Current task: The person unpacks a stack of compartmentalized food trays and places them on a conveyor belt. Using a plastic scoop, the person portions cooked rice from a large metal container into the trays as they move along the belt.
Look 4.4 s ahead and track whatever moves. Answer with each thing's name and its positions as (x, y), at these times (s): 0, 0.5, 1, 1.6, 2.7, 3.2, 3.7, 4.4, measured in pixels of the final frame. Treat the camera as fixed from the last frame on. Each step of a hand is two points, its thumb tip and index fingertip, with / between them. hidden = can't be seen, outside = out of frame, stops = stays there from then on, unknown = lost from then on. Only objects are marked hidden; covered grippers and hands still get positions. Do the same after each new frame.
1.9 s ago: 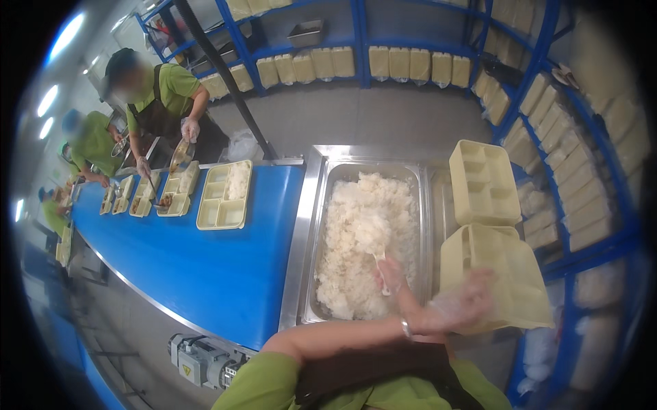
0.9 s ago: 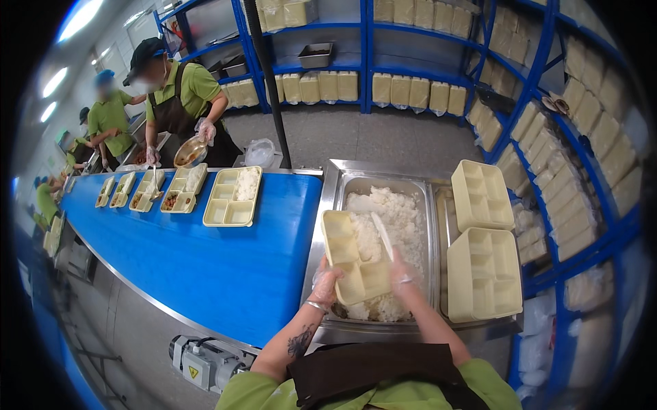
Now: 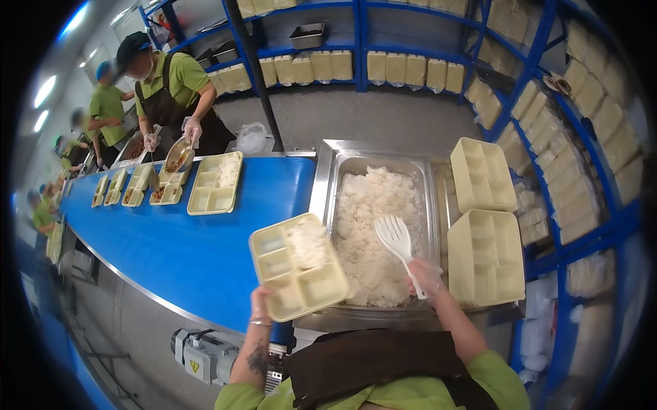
white plastic rice scoop: (399, 249) (397, 261) (391, 244) (375, 237) (373, 253) (382, 250) (385, 254) (399, 238)
beige compartment food tray: (298, 266) (254, 270) (263, 222) (226, 181) stops
beige compartment food tray: (493, 256) (493, 256) (493, 256) (493, 256) (493, 256) (493, 256) (500, 248) (318, 235)
left hand: (270, 289)/(280, 278) (265, 325)/(256, 313) (273, 272)/(268, 264) (281, 243)/(274, 224) (320, 276)/(321, 262) (442, 294)/(457, 280) (484, 292)/(483, 283) (303, 267)/(307, 245)
right hand: (410, 267)/(404, 269) (399, 266)/(395, 271) (395, 251)/(394, 262) (380, 260)/(381, 247) (374, 259)/(372, 265) (386, 260)/(381, 262) (390, 263)/(386, 266) (402, 243)/(398, 244)

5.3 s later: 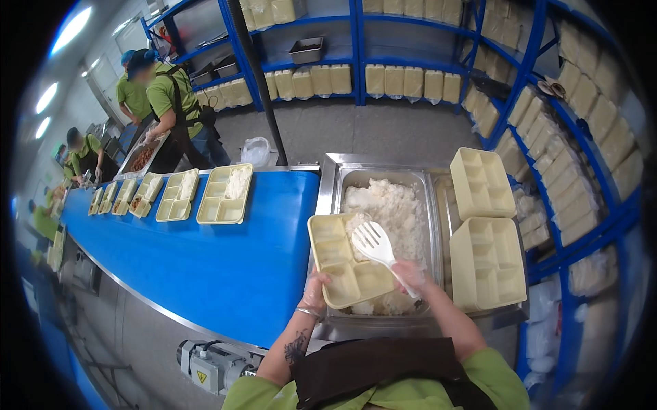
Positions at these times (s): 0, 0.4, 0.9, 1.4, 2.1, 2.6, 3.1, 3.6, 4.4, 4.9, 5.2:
white plastic rice scoop: (381, 252) (375, 256) (397, 299) (362, 278) (377, 242) (377, 268) (384, 275) (379, 252) (398, 266) (391, 256) (388, 250)
beige compartment food tray: (350, 258) (348, 267) (257, 285) (257, 266) (279, 197) (234, 198) stops
beige compartment food tray: (494, 261) (494, 261) (494, 261) (494, 261) (494, 261) (494, 261) (494, 261) (494, 261) (491, 254) (390, 238) (312, 264)
left hand: (328, 280)/(334, 259) (316, 288)/(330, 276) (232, 302)/(226, 296) (272, 315)/(265, 307) (288, 247)/(276, 228) (299, 271)/(291, 252) (306, 283)/(301, 263) (355, 288)/(356, 277) (483, 291)/(484, 283) (355, 274)/(357, 248) (305, 288)/(300, 264)
right hand: (397, 265)/(391, 266) (392, 270)/(384, 266) (408, 307)/(403, 309) (362, 285)/(362, 289) (383, 256)/(392, 259) (386, 283)/(392, 275) (385, 281)/(383, 285) (380, 257)/(377, 260) (394, 272)/(392, 276) (399, 263)/(399, 267) (393, 257)/(390, 258)

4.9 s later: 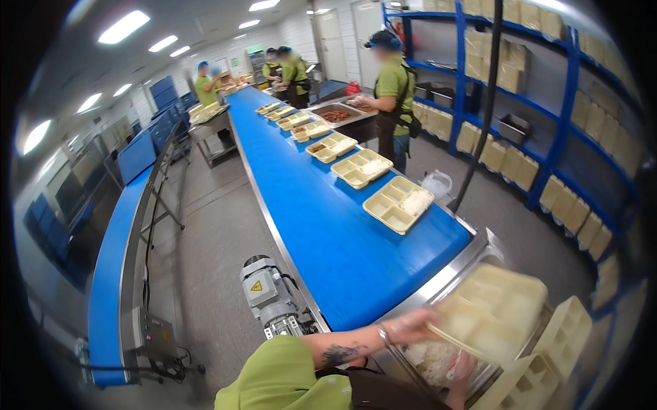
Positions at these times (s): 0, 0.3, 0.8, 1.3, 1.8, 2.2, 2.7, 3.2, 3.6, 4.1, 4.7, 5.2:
white plastic rice scoop: (466, 337) (468, 330) (483, 319) (476, 326) (463, 328) (459, 369) (439, 383) (456, 351) (448, 331) (444, 342) (470, 339) (449, 363)
beige compartment food tray: (491, 313) (418, 288) (452, 315) (444, 314) (437, 312) (384, 273) (391, 261) (433, 229) (429, 219) stops
beige compartment food tray: hidden hidden hidden hidden hidden (551, 265) (551, 265) (551, 265) (551, 265) (551, 265) (551, 265) (553, 292)
left hand: (443, 321)/(459, 304) (391, 301)/(403, 282) (424, 320)/(436, 305) (408, 316)/(422, 314) (395, 313)/(407, 312) (347, 266)/(349, 260) (354, 302)/(357, 291) (399, 262)/(404, 246) (399, 289)/(409, 273) (397, 306)/(405, 293) (421, 303)/(427, 293) (531, 291)/(549, 277)
right hand: (465, 348)/(461, 351) (466, 339)/(463, 338) (472, 339)/(482, 329) (474, 343)/(467, 343) (464, 344)/(460, 339) (456, 380)/(453, 375) (435, 391)/(435, 392) (457, 345)/(452, 347) (449, 341)/(440, 353) (440, 355)/(448, 352) (465, 351)/(461, 347) (443, 374)/(438, 372)

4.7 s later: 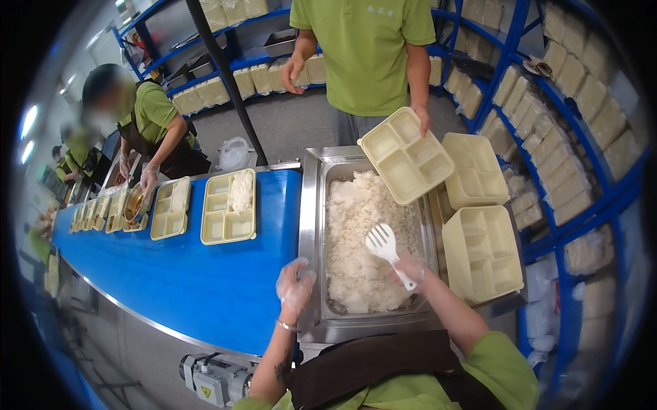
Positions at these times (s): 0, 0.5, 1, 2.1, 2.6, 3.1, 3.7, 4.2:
white plastic rice scoop: (387, 251) (393, 283) (397, 288) (379, 257) (394, 250) (391, 230) (385, 232) (405, 265)
beige compartment food tray: (406, 155) (427, 172) (405, 193) (258, 301) (345, 271) (366, 258) (360, 255) (360, 197)
left hand: (309, 273)/(304, 260) (402, 167)/(410, 140) (359, 174)/(361, 168) (243, 327)/(237, 315) (325, 287)/(317, 267) (342, 275)/(343, 253) (335, 274)/(336, 249) (339, 214)/(348, 199)
right hand: (394, 265)/(387, 263) (399, 295)/(393, 297) (403, 298)/(396, 298) (377, 262)/(375, 265) (396, 254)/(392, 248) (397, 256)/(395, 241) (398, 248)/(393, 253) (412, 277)/(412, 282)

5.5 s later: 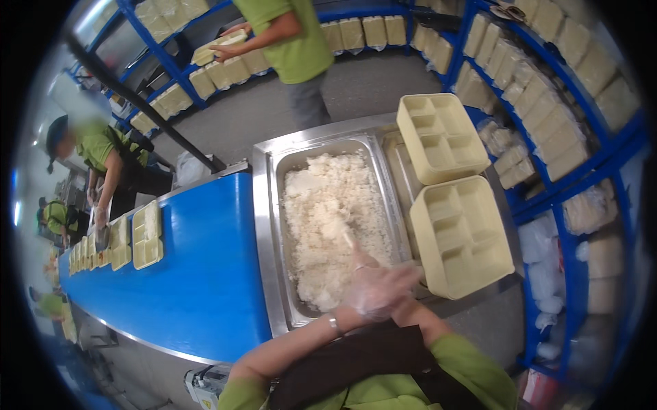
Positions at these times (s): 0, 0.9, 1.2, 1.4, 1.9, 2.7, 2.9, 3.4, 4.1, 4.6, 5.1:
white plastic rice scoop: (348, 237) (376, 260) (352, 260) (352, 255) (353, 242) (335, 230) (333, 246) (351, 241) (362, 285) (328, 255) (314, 212)
beige compartment food tray: (468, 235) (467, 232) (483, 230) (423, 239) (240, 281) (303, 263) (298, 266) (264, 281) (195, 263) (160, 242) (160, 242)
left hand: (404, 298)/(416, 277) (444, 293)/(442, 292) (466, 267)/(461, 259) (339, 264)/(346, 228) (233, 312)/(234, 291) (291, 284)/(289, 255) (288, 288)/(288, 259) (256, 304)/(265, 285) (228, 292)/(222, 288) (225, 268)/(211, 247) (249, 293)/(237, 278)
right hand: (353, 256)/(354, 251) (377, 274)/(375, 281) (358, 267)/(354, 267) (340, 253)/(336, 253) (355, 250)/(351, 244) (352, 249)/(345, 242) (353, 264)/(347, 256) (369, 263)/(364, 262) (373, 292)/(369, 295) (329, 259)/(331, 265) (326, 218)/(335, 219)

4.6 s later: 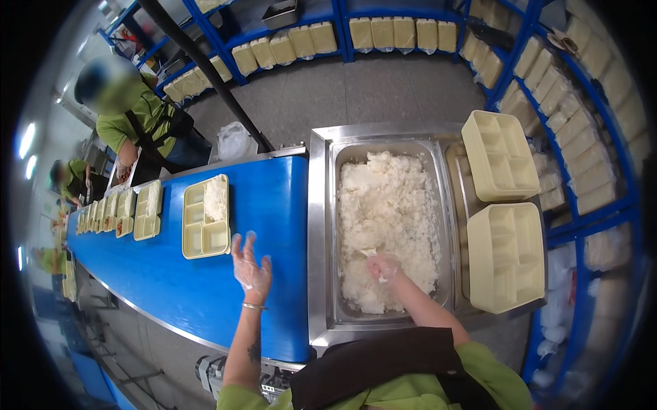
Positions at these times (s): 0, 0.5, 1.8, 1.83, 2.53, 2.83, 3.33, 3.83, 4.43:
white plastic rice scoop: (372, 256) (367, 210) (393, 237) (394, 240) (389, 260) (386, 243) (405, 245) (395, 219) (389, 253)
beige compartment food tray: (513, 255) (513, 255) (513, 255) (513, 255) (509, 250) (529, 256) (312, 252) (374, 248) (362, 270)
left hand: (261, 259)/(250, 236) (286, 290)/(276, 273) (403, 281)/(412, 263) (418, 278)/(429, 259) (491, 310)/(484, 306) (515, 293)/(508, 289) (296, 306)/(297, 275) (362, 271)/(352, 243) (341, 298)/(342, 264)
right hand: (372, 261)/(373, 268) (379, 218)/(386, 221) (406, 255)/(409, 237) (406, 262)/(409, 244) (389, 263)/(389, 270) (386, 247)/(385, 254) (406, 251)/(403, 253) (412, 244)/(409, 228) (402, 270)/(399, 276)

